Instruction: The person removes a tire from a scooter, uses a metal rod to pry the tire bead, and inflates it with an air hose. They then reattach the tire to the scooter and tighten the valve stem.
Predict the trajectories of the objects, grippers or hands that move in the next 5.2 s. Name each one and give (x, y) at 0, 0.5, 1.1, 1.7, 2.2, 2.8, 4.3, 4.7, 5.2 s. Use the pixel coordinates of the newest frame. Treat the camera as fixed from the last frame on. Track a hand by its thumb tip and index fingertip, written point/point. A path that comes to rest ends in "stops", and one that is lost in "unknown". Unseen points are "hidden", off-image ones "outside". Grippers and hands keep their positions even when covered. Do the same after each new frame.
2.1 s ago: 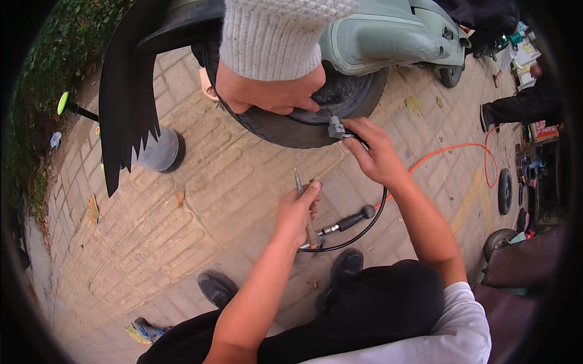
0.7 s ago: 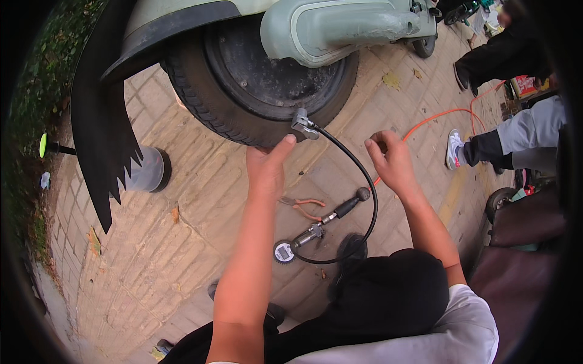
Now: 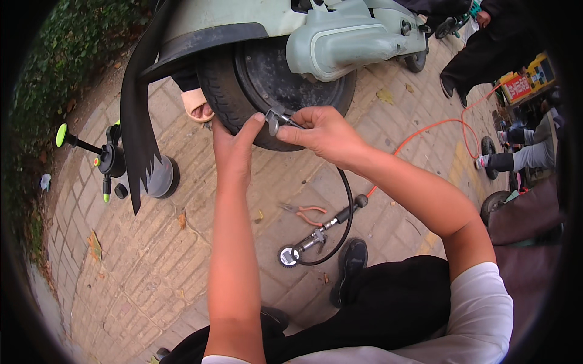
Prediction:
orange-handled needle-nose pliers: (302, 212) (302, 212) (300, 211) (319, 159) (314, 160) (309, 152) (298, 217) (266, 243) (265, 240)
scooter wheel with black tire: (278, 82) (279, 83) (275, 91) (273, 97) (274, 102) (275, 100) (271, 99) (276, 102) (274, 106)
old tarnished valve stem: hidden (279, 118) (279, 118) (279, 118) (279, 118) (290, 123) (307, 180) stops
left hand: (257, 115)/(236, 100) (255, 118)/(237, 97) (255, 118)/(238, 99) (263, 128)/(247, 110) (270, 133)/(252, 114) (268, 131)/(251, 114) (262, 126)/(247, 106) (261, 125)/(244, 102) (257, 124)/(242, 99)
right hand: (280, 128)/(288, 135) (342, 208)/(346, 194) (306, 218)/(312, 207) (325, 178)/(338, 177) (313, 182)/(326, 179) (304, 171)/(316, 181) (297, 231)/(300, 227) (263, 255)/(264, 260) (272, 259)/(272, 256)

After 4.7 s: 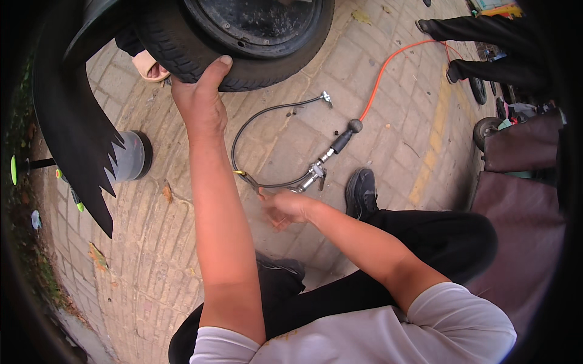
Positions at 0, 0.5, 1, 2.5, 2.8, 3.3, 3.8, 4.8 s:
orange-handled needle-nose pliers: (261, 192) (260, 189) (251, 173) (299, 108) (284, 117) (261, 123) (279, 115) (374, 59)
scooter wheel with black tire: (241, 27) (239, 33) (238, 39) (244, 36) stops
shiny brass valve stem: (240, 173) (240, 173) (249, 181) (182, 43) outside outside outside (228, 47)
left hand: (227, 59)/(200, 38) (222, 59)/(197, 36) (221, 61)/(199, 38) (230, 75)/(207, 53) (230, 76)/(207, 54) (233, 76)/(207, 52) (249, 82)/(196, 62) (209, 71)/(170, 65)
right hand: (262, 206)/(264, 211) (273, 208)/(272, 203) (259, 179)/(268, 166) (307, 108)/(337, 149) (287, 124)/(304, 165) (256, 135)/(269, 170) (292, 143)/(309, 158) (382, 67)/(392, 73)

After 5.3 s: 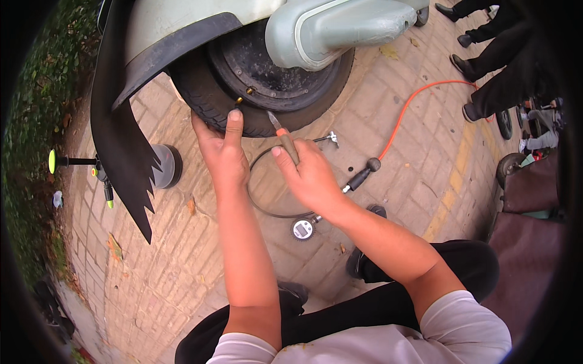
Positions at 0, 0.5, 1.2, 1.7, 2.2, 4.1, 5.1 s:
orange-handled needle-nose pliers: (281, 134) (286, 125) (281, 132) (290, 122) (282, 127) (298, 126) (310, 135)
shiny brass valve stem: (239, 102) (244, 103) (246, 106) (250, 107) (243, 104) (273, 99) (273, 105)
left hand: (236, 109)/(205, 94) (245, 116)/(208, 97) (249, 111)/(208, 109) (250, 119)/(216, 109) (243, 111)/(209, 108) (257, 115)/(223, 117) (243, 115)/(226, 114)
right hand: (276, 152)/(285, 137) (299, 152)/(308, 144) (293, 154)/(298, 138) (308, 147)/(321, 140) (295, 150)/(306, 142) (310, 154)/(314, 141) (322, 152)/(310, 153)

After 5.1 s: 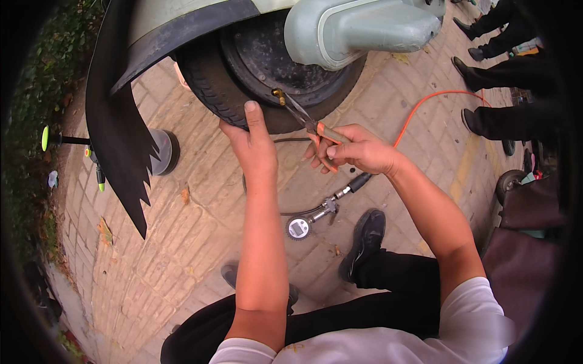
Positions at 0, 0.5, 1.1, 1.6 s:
orange-handled needle-nose pliers: (316, 130) (306, 131) (281, 138) (365, 150)
left hand: (247, 104)/(229, 102) (242, 105)/(229, 104) (221, 116)/(240, 99) (265, 87)/(236, 93)
right hand: (327, 149)/(314, 149) (312, 151)/(297, 150) (263, 150)/(265, 150) (351, 157)/(355, 155)

